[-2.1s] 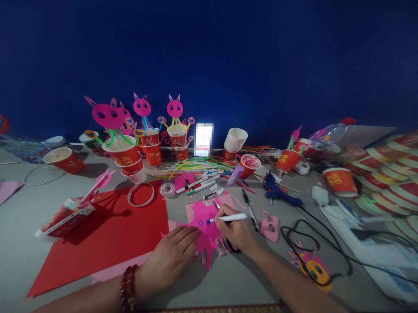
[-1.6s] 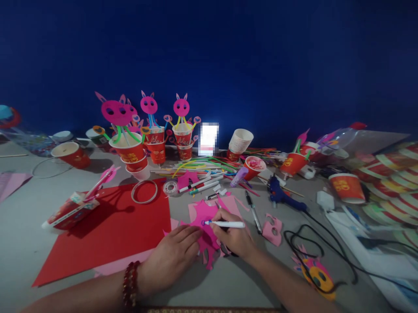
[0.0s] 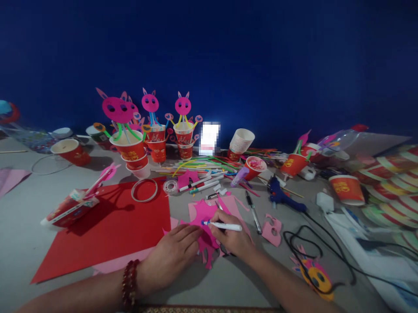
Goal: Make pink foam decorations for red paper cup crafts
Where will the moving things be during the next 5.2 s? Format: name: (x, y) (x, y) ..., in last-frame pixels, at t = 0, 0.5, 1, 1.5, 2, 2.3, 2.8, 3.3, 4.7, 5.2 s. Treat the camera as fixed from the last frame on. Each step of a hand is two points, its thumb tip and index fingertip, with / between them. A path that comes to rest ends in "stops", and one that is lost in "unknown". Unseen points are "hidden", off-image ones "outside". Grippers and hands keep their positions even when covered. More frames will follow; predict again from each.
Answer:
white marker with blue tip: (223, 226) (223, 225) (225, 226) (233, 216) (236, 217) (231, 219) stops
right hand: (210, 223)/(215, 229) (211, 222)/(215, 228) (212, 222)/(216, 229) (218, 213)/(219, 217) (222, 215)/(224, 220) (220, 219)/(222, 224) stops

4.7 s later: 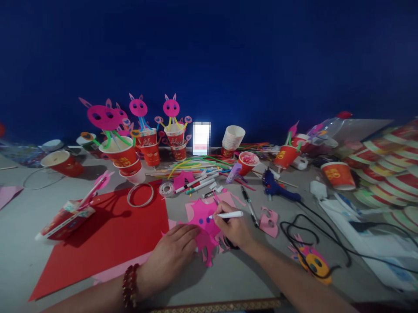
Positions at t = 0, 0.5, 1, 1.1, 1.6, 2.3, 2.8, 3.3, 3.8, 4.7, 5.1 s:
white marker with blue tip: (227, 215) (229, 215) (227, 216) (227, 216) (229, 214) (228, 215) (228, 215) (230, 213) (227, 216) (229, 213) (236, 215)

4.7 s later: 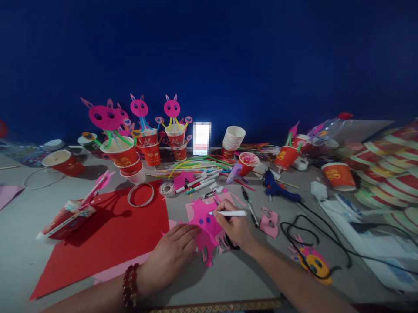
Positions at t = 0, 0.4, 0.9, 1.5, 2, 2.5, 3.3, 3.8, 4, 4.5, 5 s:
white marker with blue tip: (229, 213) (236, 215) (233, 227) (234, 230) (246, 233) (224, 190) (194, 193) stops
left hand: (196, 249)/(203, 241) (197, 248)/(203, 244) (199, 242)/(205, 238) (221, 248)/(216, 248) (230, 252)/(221, 253) (212, 211)/(206, 214) (193, 217)/(192, 216) (204, 250)/(203, 249) (202, 249)/(206, 245) (200, 247)/(207, 241) (203, 251)/(205, 244)
right hand: (216, 211)/(218, 217) (222, 210)/(222, 213) (226, 230)/(224, 233) (235, 242)/(232, 247) (249, 235)/(248, 254) unknown

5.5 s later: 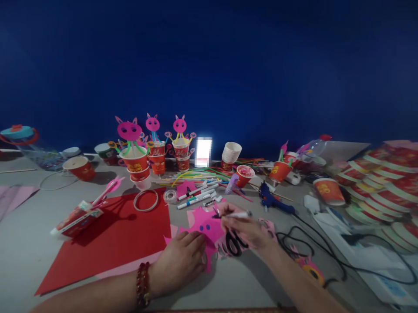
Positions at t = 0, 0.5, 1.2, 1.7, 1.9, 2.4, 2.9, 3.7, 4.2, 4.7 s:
black and clear pen: (233, 216) (223, 213) (227, 211) (222, 217) (221, 218) stops
black-handled scissors: (231, 236) (231, 236) (239, 224) stops
right hand: (221, 216)/(221, 215) (210, 218)/(210, 221) (215, 210)/(216, 215) (209, 218)/(210, 222) stops

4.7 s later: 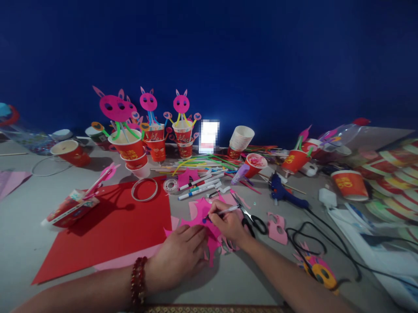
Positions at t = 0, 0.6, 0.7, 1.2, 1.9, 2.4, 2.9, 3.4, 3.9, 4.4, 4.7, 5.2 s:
black and clear pen: (224, 211) (224, 211) (224, 211) (226, 211) (225, 211) (225, 211) (226, 211) (226, 211) (225, 210) (231, 207) (236, 211) (234, 213)
right hand: (211, 213)/(212, 219) (211, 213)/(212, 218) (211, 213)/(212, 218) (212, 212)/(213, 218) (212, 212)/(214, 220) (212, 212)/(212, 218) (214, 213)/(215, 219) (213, 212)/(215, 218) (213, 211)/(215, 217) (218, 210)/(217, 213) (222, 212)/(223, 217) (220, 213)/(221, 220)

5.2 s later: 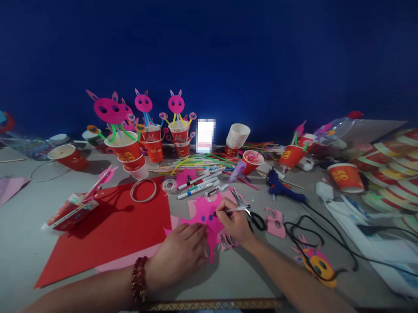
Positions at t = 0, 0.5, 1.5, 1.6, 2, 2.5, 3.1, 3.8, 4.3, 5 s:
black and clear pen: (232, 210) (232, 210) (233, 210) (234, 210) (233, 209) (232, 210) (234, 211) (233, 211) (232, 210) (242, 213)
right hand: (218, 210)/(220, 217) (218, 211)/(219, 218) (218, 210)/(219, 216) (219, 210)/(221, 217) (219, 211)/(221, 218) (219, 211)/(220, 217) (220, 210)/(222, 217) (219, 210)/(221, 217) (219, 210)/(220, 216) (225, 206)/(223, 205)

